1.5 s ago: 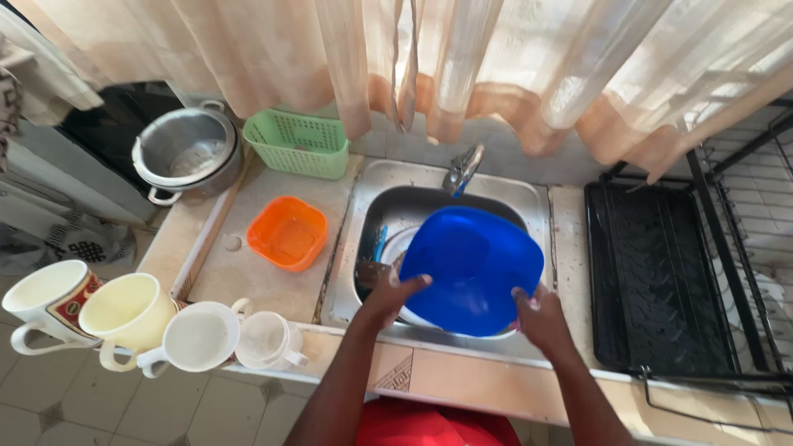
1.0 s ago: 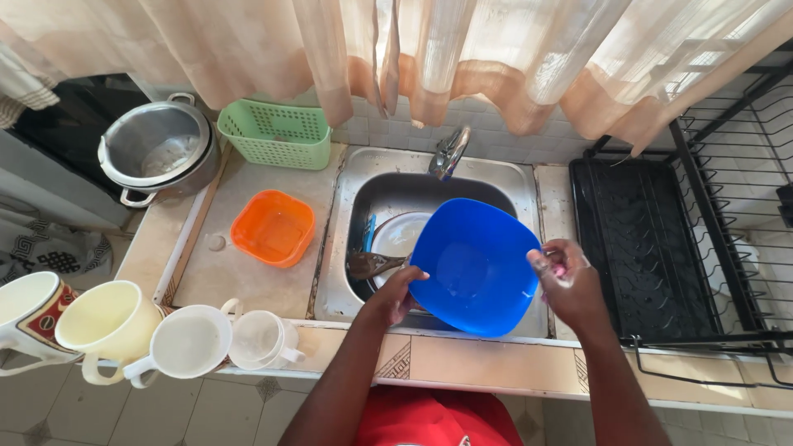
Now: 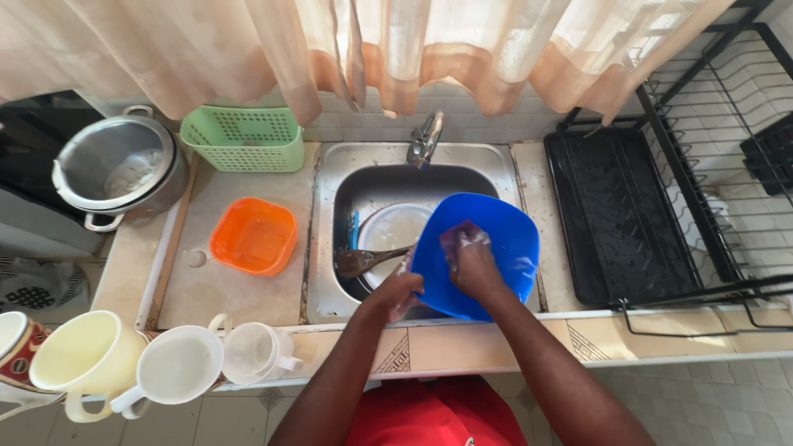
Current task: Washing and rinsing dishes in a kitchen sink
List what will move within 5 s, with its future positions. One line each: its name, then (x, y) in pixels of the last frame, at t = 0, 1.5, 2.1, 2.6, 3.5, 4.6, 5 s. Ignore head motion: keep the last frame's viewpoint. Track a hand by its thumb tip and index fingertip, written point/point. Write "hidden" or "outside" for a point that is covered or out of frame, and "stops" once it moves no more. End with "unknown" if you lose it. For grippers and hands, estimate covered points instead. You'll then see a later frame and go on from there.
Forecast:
blue plastic bowl: (476, 255) (467, 238) (473, 242) (475, 244) (459, 249) (442, 232) (464, 225)
pink sponge: (458, 238) (426, 222) (431, 207) (428, 213) (432, 294) (403, 268) (412, 252)
left hand: (426, 288)/(428, 252) (424, 284)/(425, 253) (431, 286)/(432, 247) (432, 288)/(435, 253) (416, 268)/(413, 251) (381, 234)/(409, 238) (425, 274)/(426, 250)
right hand: (450, 256)/(450, 241) (426, 226)/(418, 221) (430, 209)/(434, 199) (420, 215)/(420, 204) (451, 299)/(439, 304) (408, 279)/(399, 270) (420, 263)/(413, 257)

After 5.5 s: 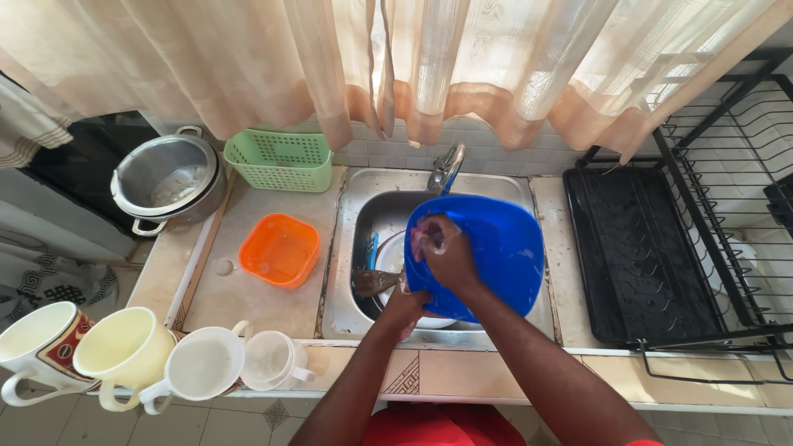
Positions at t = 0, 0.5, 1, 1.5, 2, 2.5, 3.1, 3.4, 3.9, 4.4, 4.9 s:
blue plastic bowl: (476, 256) (471, 251) (467, 247) (463, 245) (464, 243) (472, 255) (471, 254) (473, 251) (461, 251) (432, 256) (439, 258)
pink sponge: (423, 237) (427, 231) (415, 254) (418, 263) (431, 265) (440, 277) (428, 289) (423, 288) (415, 286) (428, 281) (412, 289)
left hand: (433, 297)/(425, 263) (430, 292)/(429, 258) (429, 288)/(429, 261) (426, 292)/(424, 259) (423, 291)/(419, 251) (416, 288)/(408, 254) (413, 283)/(411, 250) (412, 281)/(408, 253) (415, 276)/(424, 284) (369, 253)/(397, 252) (373, 247)/(410, 251)
right hand: (421, 237)/(417, 228) (423, 241)/(419, 229) (414, 265)/(408, 255) (420, 269)/(412, 266) (436, 271)/(428, 267) (448, 292)/(441, 292) (430, 333)/(422, 294) (473, 325)/(456, 294) (409, 312)/(415, 263) (415, 324)/(428, 294) (396, 329)/(408, 312)

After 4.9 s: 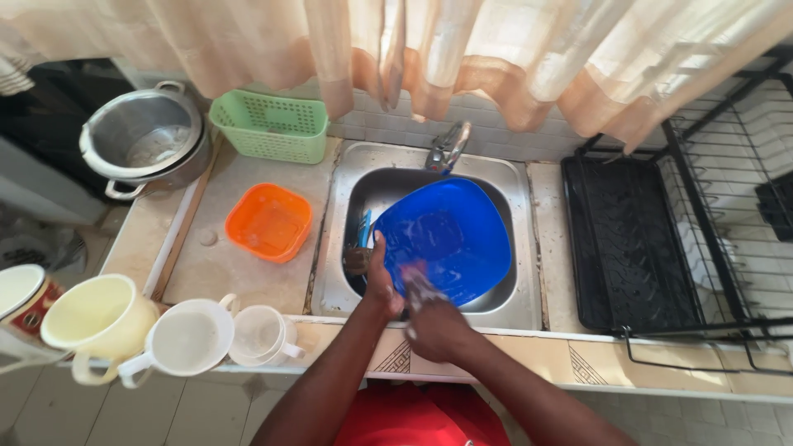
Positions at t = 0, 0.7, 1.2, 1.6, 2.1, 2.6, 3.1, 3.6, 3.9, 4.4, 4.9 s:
blue plastic bowl: (441, 240) (440, 242) (452, 243) (441, 237) (447, 244) (441, 243) (438, 234) (426, 231) (421, 230) (442, 241) (431, 236)
pink sponge: (413, 271) (432, 266) (401, 252) (424, 265) (412, 249) (385, 253) (397, 270) (419, 272) (396, 272) (395, 265) (393, 274)
left hand: (374, 227)/(411, 232) (374, 227)/(404, 227) (404, 241)/(392, 260) (381, 239)/(396, 236) (386, 230)/(408, 233) (379, 226)/(401, 236) (378, 240)/(399, 237) (356, 227)/(390, 225) (354, 223)/(386, 234) (393, 236)/(412, 239) (371, 244)/(393, 246)
right hand: (395, 311)/(407, 295) (432, 303)/(429, 277) (385, 282)/(392, 276) (429, 307)/(424, 278) (417, 307)/(402, 282) (416, 323)/(397, 301) (424, 310)/(403, 288) (439, 307)/(419, 280) (413, 310)/(397, 286) (396, 303)/(393, 267) (417, 310)/(393, 282)

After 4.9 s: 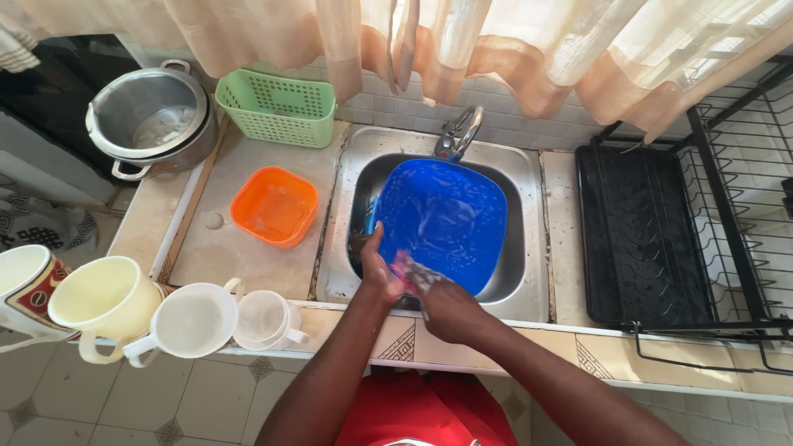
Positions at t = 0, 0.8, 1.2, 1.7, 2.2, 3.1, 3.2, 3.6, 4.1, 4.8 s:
blue plastic bowl: (441, 225) (443, 228) (448, 229) (433, 222) (446, 228) (430, 219) (429, 221) (432, 225) (438, 229) (474, 254)
pink sponge: (401, 264) (401, 256) (398, 234) (391, 257) (452, 221) (387, 262) (412, 281) (411, 278) (419, 291) (522, 206)
left hand: (380, 232)/(402, 235) (375, 237)/(396, 236) (385, 216)/(408, 217) (370, 225)/(401, 229) (379, 219)/(402, 216) (357, 218)/(397, 221) (355, 214)/(389, 215) (363, 220)/(396, 220) (366, 220)/(397, 220) (414, 228)/(424, 218)
right hand: (426, 301)/(402, 271) (410, 313)/(410, 296) (400, 294)/(392, 249) (400, 294)/(392, 271) (450, 248)/(451, 228) (396, 277)/(395, 268) (419, 294)/(420, 290) (424, 303)/(424, 296) (439, 301)/(439, 299) (527, 212)/(518, 198)

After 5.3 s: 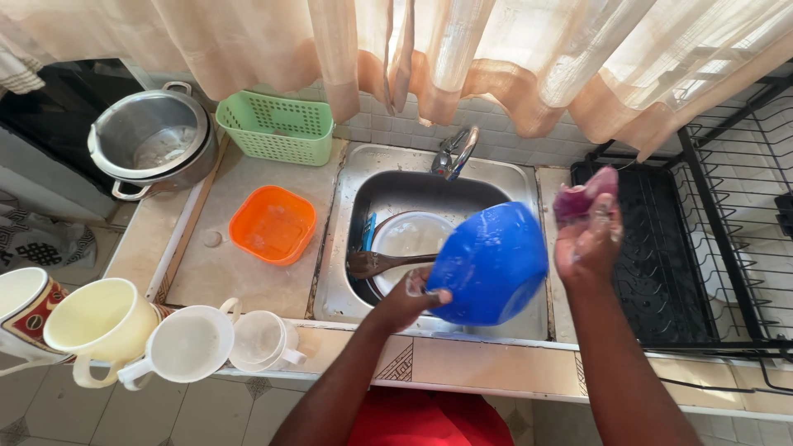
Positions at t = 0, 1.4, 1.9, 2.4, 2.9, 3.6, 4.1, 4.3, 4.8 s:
blue plastic bowl: (488, 265) (429, 259) (440, 263) (453, 235) (453, 270) (475, 263) (461, 272) (457, 271) (449, 290)
pink sponge: (582, 198) (437, 221) (422, 235) (397, 274) (451, 240) (508, 205) (438, 240) (431, 254) (438, 238)
left hand: (460, 297)/(465, 281) (439, 295)/(432, 265) (433, 287)/(422, 266) (435, 291)/(434, 274) (450, 298)/(438, 260) (475, 310)/(455, 282) (457, 292)/(441, 282) (464, 291)/(451, 284) (461, 299)/(453, 296)
right hand: (604, 192)/(594, 190) (434, 241)/(424, 222) (426, 256)/(409, 234) (401, 278)/(387, 256) (461, 204)/(449, 191) (506, 202)/(487, 205) (432, 255)/(442, 238) (446, 263)/(430, 253) (438, 243)/(427, 223)

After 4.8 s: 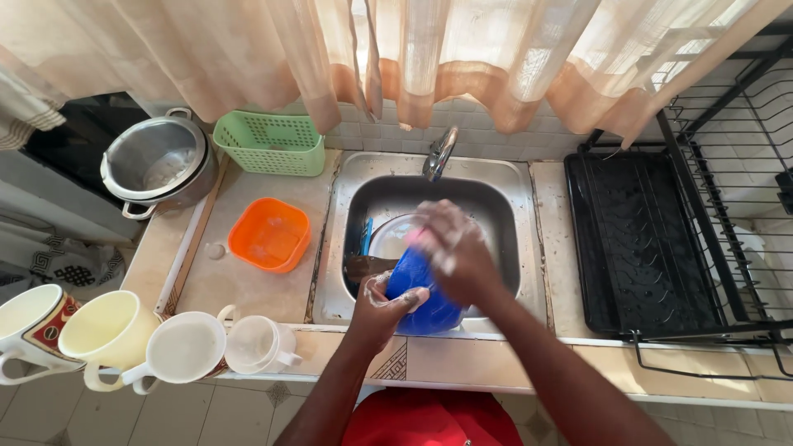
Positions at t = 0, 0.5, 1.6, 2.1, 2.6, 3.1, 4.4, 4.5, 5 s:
blue plastic bowl: (428, 285) (448, 282) (430, 277) (439, 272) (455, 275) (440, 279) (432, 255) (426, 261) (404, 270)
pink sponge: (420, 237) hidden (435, 228) (445, 219) (456, 210) (424, 233) (488, 255) (492, 257) (417, 293)
left hand: (439, 294)/(432, 291) (446, 302)/(440, 291) (441, 270)/(426, 281) (427, 267)/(423, 277) (447, 308)/(434, 281) (444, 290)/(439, 287) (410, 305)/(411, 270) (418, 307)/(420, 273) (420, 313)/(417, 273)
right hand: (420, 241)/(410, 223) (465, 227)/(444, 233) (448, 231)/(432, 210) (451, 239)/(452, 249) (465, 215)/(464, 213) (428, 246)/(420, 229) (504, 259)/(489, 239) (498, 259)/(485, 239) (429, 299)/(424, 263)

